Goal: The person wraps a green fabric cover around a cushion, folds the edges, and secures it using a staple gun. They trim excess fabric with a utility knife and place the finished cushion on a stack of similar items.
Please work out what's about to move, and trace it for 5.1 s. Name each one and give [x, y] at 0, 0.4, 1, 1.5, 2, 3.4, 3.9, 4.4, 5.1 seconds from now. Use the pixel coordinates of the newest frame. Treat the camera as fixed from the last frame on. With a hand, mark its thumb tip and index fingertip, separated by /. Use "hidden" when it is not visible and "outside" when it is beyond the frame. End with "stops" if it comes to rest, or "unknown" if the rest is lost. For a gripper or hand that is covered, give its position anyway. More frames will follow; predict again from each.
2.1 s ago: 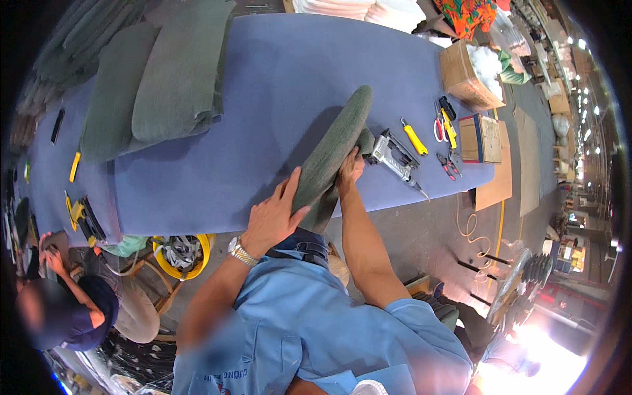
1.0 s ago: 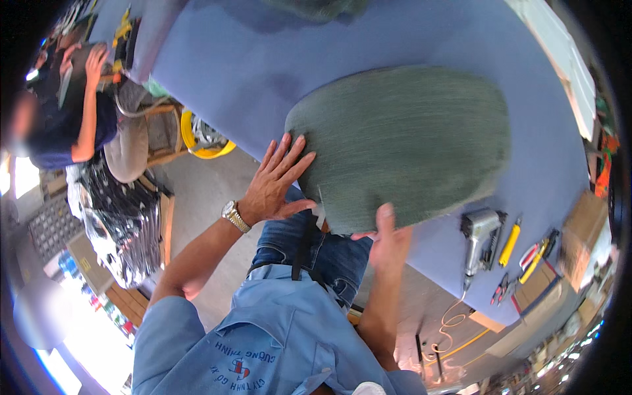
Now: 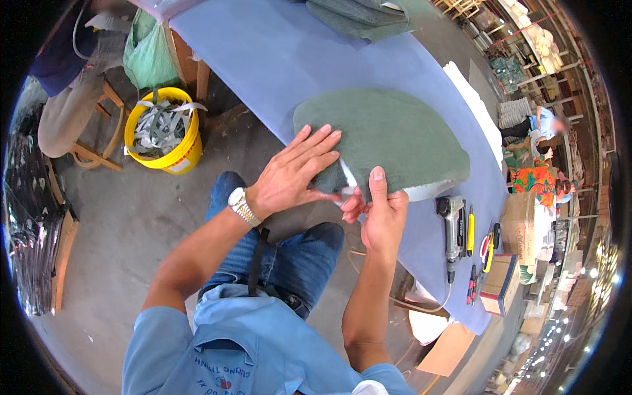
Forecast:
green fabric-covered cushion: [382, 144] [383, 145] [389, 146] [410, 129] [414, 114] [425, 102] [417, 121] [411, 129] [410, 132]
silver pneumatic staple gun: [452, 225] [452, 225] [452, 225] [452, 225] [452, 225] [452, 225] [452, 225] [455, 223] [398, 205]
left hand: [331, 198]/[339, 148] [333, 199]/[342, 164] [331, 183]/[340, 134] [339, 142]/[348, 105] [335, 126]/[345, 93] [366, 105]/[347, 76] [357, 114]/[352, 82] [367, 138]/[367, 99] [359, 154]/[373, 111]
right hand: [378, 165]/[352, 192] [371, 164]/[348, 195] [363, 165]/[340, 197] [377, 123]/[344, 151] [363, 111]/[335, 138] [376, 114]/[346, 125] [420, 198]/[426, 192] [447, 223]/[456, 216] [375, 213]/[387, 192]

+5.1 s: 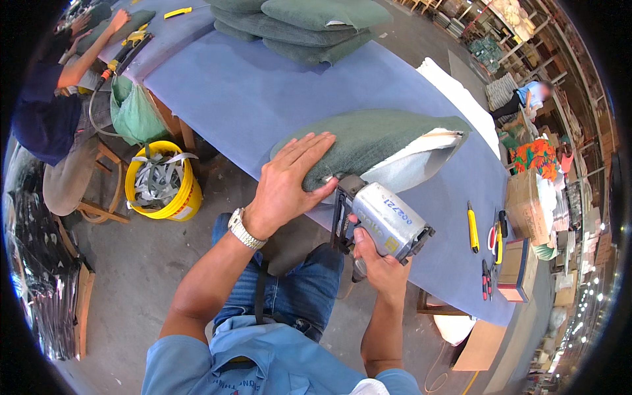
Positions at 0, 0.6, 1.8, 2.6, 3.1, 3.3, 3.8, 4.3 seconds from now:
green fabric-covered cushion: [375, 148] [370, 146] [384, 139] [393, 133] [391, 137] [375, 151] [367, 163] [368, 153]
silver pneumatic staple gun: [378, 222] [381, 226] [368, 203] [349, 193] [347, 198] [387, 228] [441, 229] [447, 238]
left hand: [330, 180]/[332, 137] [329, 184]/[335, 139] [315, 179]/[320, 127] [297, 161]/[322, 126] [300, 170]/[312, 121] [305, 187]/[307, 133] [275, 195]/[303, 161] [246, 161]/[281, 128]
right hand: [356, 235]/[365, 212] [351, 242]/[358, 224] [338, 219]/[342, 202] [322, 209]/[326, 192] [321, 215]/[334, 195] [366, 243]/[386, 222] [427, 235]/[444, 219] [416, 187]/[440, 180]

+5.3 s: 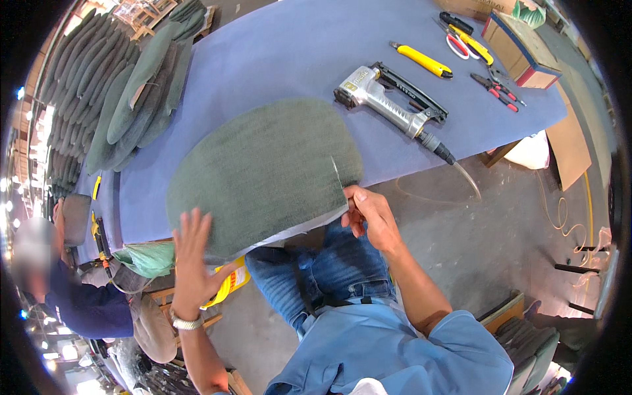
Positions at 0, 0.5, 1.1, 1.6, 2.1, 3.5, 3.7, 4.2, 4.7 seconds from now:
green fabric-covered cushion: [265, 176] [272, 165] [268, 174] [268, 142] [221, 142] [243, 143] [249, 148] [252, 145] [253, 141]
silver pneumatic staple gun: [387, 101] [387, 101] [387, 101] [387, 101] [387, 101] [379, 108] [389, 79] [338, 74] [323, 63]
left hand: [235, 267]/[209, 216] [292, 221]/[319, 157] [287, 219]/[316, 165] [222, 204]/[242, 134] [201, 175]/[220, 120] [297, 98]/[277, 79] [298, 104]/[278, 80] [295, 122]/[281, 82] [297, 120]/[279, 81]
right hand: [347, 196]/[337, 208] [322, 195]/[328, 223] [327, 198]/[323, 223] [301, 158]/[304, 183] [264, 84]/[268, 112] [383, 135]/[384, 100] [382, 98]/[388, 88] [341, 113]/[325, 71] [325, 100]/[309, 65]

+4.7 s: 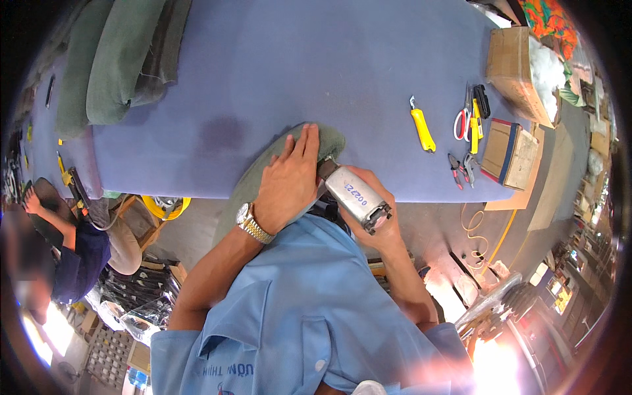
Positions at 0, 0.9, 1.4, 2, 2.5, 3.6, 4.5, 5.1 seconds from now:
green fabric-covered cushion: [278, 186] [277, 188] [277, 188] [278, 188] [273, 191] [310, 174] [305, 172] [305, 172]
silver pneumatic staple gun: [354, 196] [351, 197] [351, 203] [352, 207] [340, 202] [385, 182] [385, 189] [383, 195]
left hand: [313, 175]/[310, 126] [306, 180]/[301, 135] [305, 183]/[298, 139] [304, 183]/[299, 141] [285, 199]/[274, 153] [342, 168]/[341, 123] [336, 170]/[336, 124] [333, 174]/[335, 124]
right hand: [341, 206]/[344, 168] [335, 207]/[344, 172] [336, 215]/[341, 177] [337, 219]/[340, 182] [329, 208]/[333, 177] [366, 188]/[375, 163] [367, 197]/[374, 166] [366, 203]/[371, 169]

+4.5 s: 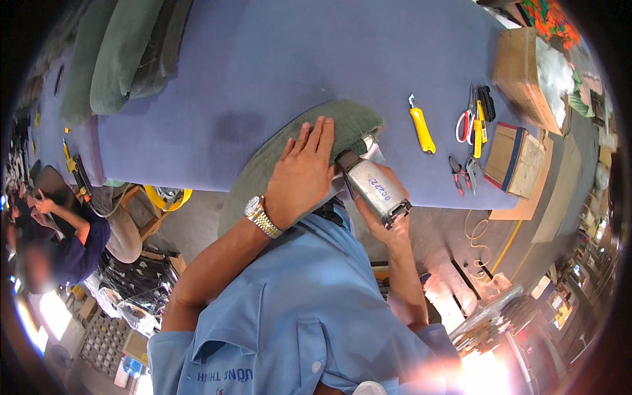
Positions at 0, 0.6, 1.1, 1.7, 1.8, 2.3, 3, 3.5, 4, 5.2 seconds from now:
green fabric-covered cushion: [294, 168] [294, 169] [292, 167] [293, 184] [293, 181] [294, 172] [290, 170] [289, 173] [289, 171] [311, 149]
silver pneumatic staple gun: [374, 190] [372, 196] [366, 199] [365, 193] [363, 192] [362, 195] [358, 200] [357, 204] [350, 212] [369, 174]
left hand: [326, 168]/[327, 120] [323, 172]/[326, 121] [319, 170]/[319, 119] [324, 167]/[327, 114] [312, 160]/[312, 117] [318, 182]/[306, 132] [312, 181]/[306, 132] [313, 183]/[307, 135] [301, 184]/[306, 132] [333, 123]/[315, 94]
right hand: [356, 197]/[364, 165] [355, 204]/[361, 168] [349, 209]/[358, 173] [346, 202]/[353, 170] [345, 201]/[353, 170] [344, 201]/[353, 172] [341, 211]/[349, 175] [340, 215]/[344, 178] [336, 224]/[340, 186] [370, 162]/[375, 141]

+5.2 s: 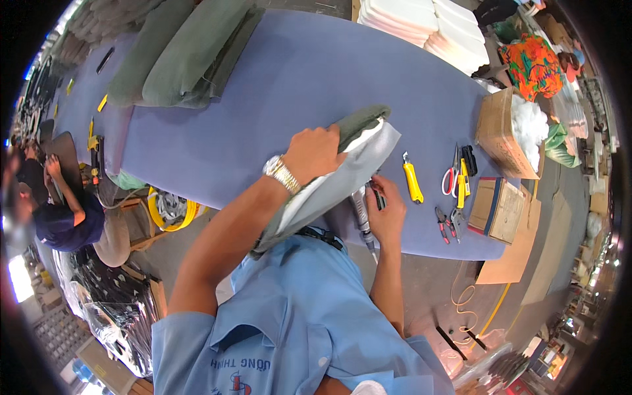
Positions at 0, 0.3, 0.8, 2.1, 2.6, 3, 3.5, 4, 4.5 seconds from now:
silver pneumatic staple gun: [365, 205] [378, 207] [378, 207] [364, 206] [395, 200] [367, 191] [365, 194] [362, 199] [356, 197]
left hand: [341, 158]/[330, 135] [346, 134]/[344, 130] [332, 141]/[334, 130] [329, 175]/[320, 139] [333, 175]/[323, 138] [331, 178]/[322, 138] [326, 185]/[321, 142] [323, 184]/[322, 140] [321, 184]/[320, 140]
right hand: [367, 196]/[372, 179] [332, 177]/[331, 180] [335, 166]/[341, 176] [362, 198]/[374, 188] [381, 207]/[394, 194] [355, 207]/[366, 174] [354, 205]/[359, 174] [348, 211]/[356, 178] [344, 210]/[353, 176]

